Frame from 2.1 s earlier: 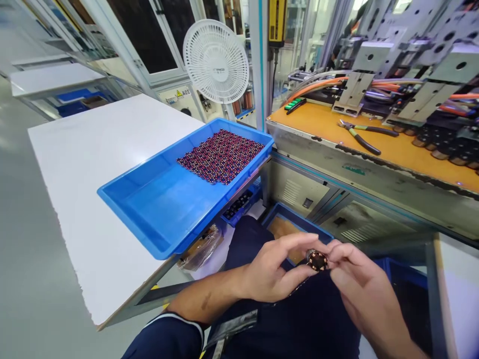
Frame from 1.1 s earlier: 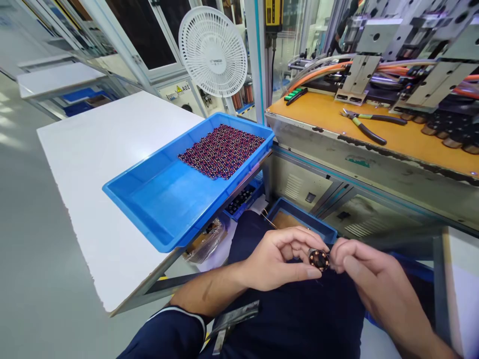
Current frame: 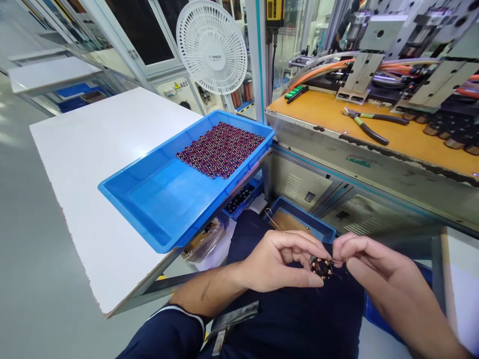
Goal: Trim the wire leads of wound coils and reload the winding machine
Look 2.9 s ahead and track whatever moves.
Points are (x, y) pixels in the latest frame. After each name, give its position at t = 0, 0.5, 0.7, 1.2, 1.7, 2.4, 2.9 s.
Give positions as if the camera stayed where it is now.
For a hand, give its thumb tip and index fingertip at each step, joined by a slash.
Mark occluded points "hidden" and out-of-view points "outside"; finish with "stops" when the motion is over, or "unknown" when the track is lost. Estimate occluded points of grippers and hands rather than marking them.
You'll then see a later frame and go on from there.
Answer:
copper-wound stator coil: (322, 268) (318, 268) (317, 267) (313, 268) (318, 279) (319, 269) (323, 253)
left hand: (325, 293)/(330, 265) (321, 293)/(324, 264) (319, 298)/(325, 259) (319, 319)/(321, 267) (319, 320)/(325, 275) (330, 307)/(331, 267) (317, 281)/(312, 259)
right hand: (341, 255)/(342, 264) (328, 265)/(329, 277) (329, 267)/(331, 280) (329, 278)/(330, 289) (338, 290)/(326, 278) (338, 272)/(333, 273) (340, 261)/(335, 264)

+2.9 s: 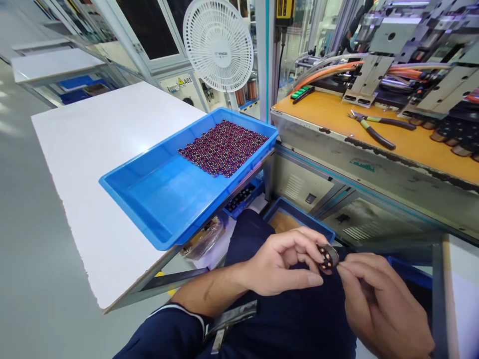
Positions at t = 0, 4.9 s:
copper-wound stator coil: (328, 258) (306, 246)
left hand: (322, 287)/(317, 264) (319, 264)/(318, 231)
right hand: (346, 267)/(340, 270) (313, 263)/(312, 254)

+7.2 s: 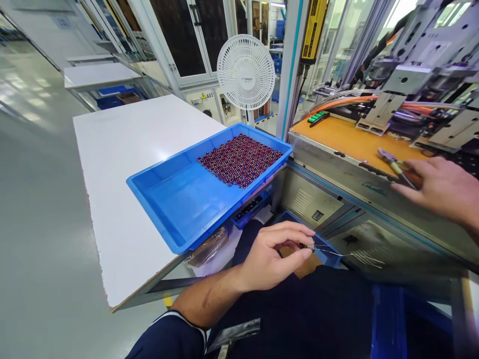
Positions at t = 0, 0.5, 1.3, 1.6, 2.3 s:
copper-wound stator coil: (307, 246) (320, 256) (323, 259) stops
green and black cutting pliers: (399, 169) (345, 295) (341, 295) (339, 291) (347, 298)
left hand: (314, 255)/(317, 248) (322, 262)/(326, 256) (324, 268)/(328, 262) (324, 268)/(326, 263) (323, 278)/(319, 260)
right hand: (381, 184)/(401, 169) (347, 340)/(339, 290) (345, 339)/(338, 293) (343, 330)/(331, 287) (361, 357)/(348, 299)

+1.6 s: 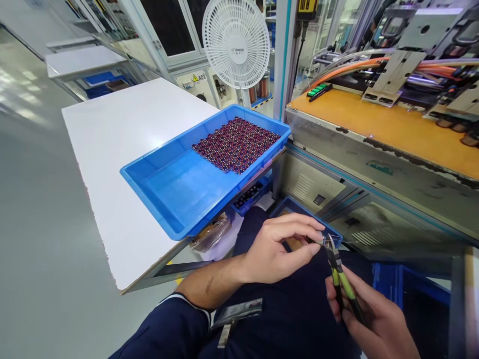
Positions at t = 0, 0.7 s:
green and black cutting pliers: (338, 272) (346, 279)
right hand: (341, 307)/(330, 268) (358, 332)/(347, 280)

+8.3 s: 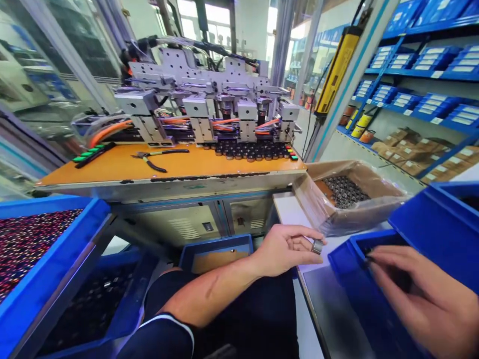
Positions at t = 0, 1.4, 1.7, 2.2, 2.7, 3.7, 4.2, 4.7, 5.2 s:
bare metal stator core: (317, 246) (334, 272) (334, 274) (334, 277) (333, 273) (309, 260) (305, 251) (311, 259) (321, 268)
black plastic end cap: (368, 255) (342, 277) (342, 279) (340, 281) (340, 277) (305, 258) (301, 250) (307, 257) (317, 267)
black plastic end cap: hidden hidden hidden hidden hidden hidden hidden (351, 260) (329, 270)
left hand: (328, 267)/(324, 241) (348, 299)/(339, 266) (350, 301)/(338, 266) (350, 303)/(337, 266) (350, 300)/(336, 267) (332, 293)/(322, 255) (319, 282)/(319, 249) (322, 283)/(321, 254) (336, 293)/(330, 261)
right hand: (376, 271)/(372, 265) (346, 285)/(340, 273) (345, 285)/(341, 273) (344, 287)/(340, 278) (338, 281)/(336, 272) unknown

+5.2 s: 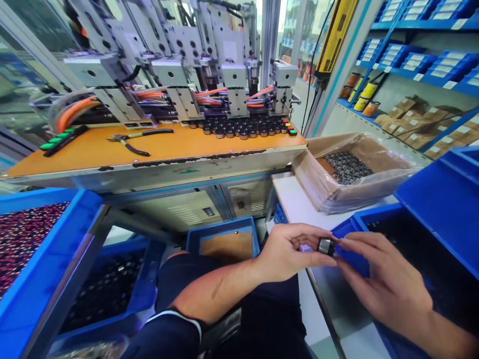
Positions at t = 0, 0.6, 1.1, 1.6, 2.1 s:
bare metal stator core: (324, 245) (323, 250) (323, 248) (331, 253) (336, 248)
left hand: (340, 270)/(333, 238) (337, 276)/(332, 242) (342, 278)/(332, 244) (340, 272)/(337, 249) (336, 263)/(339, 239)

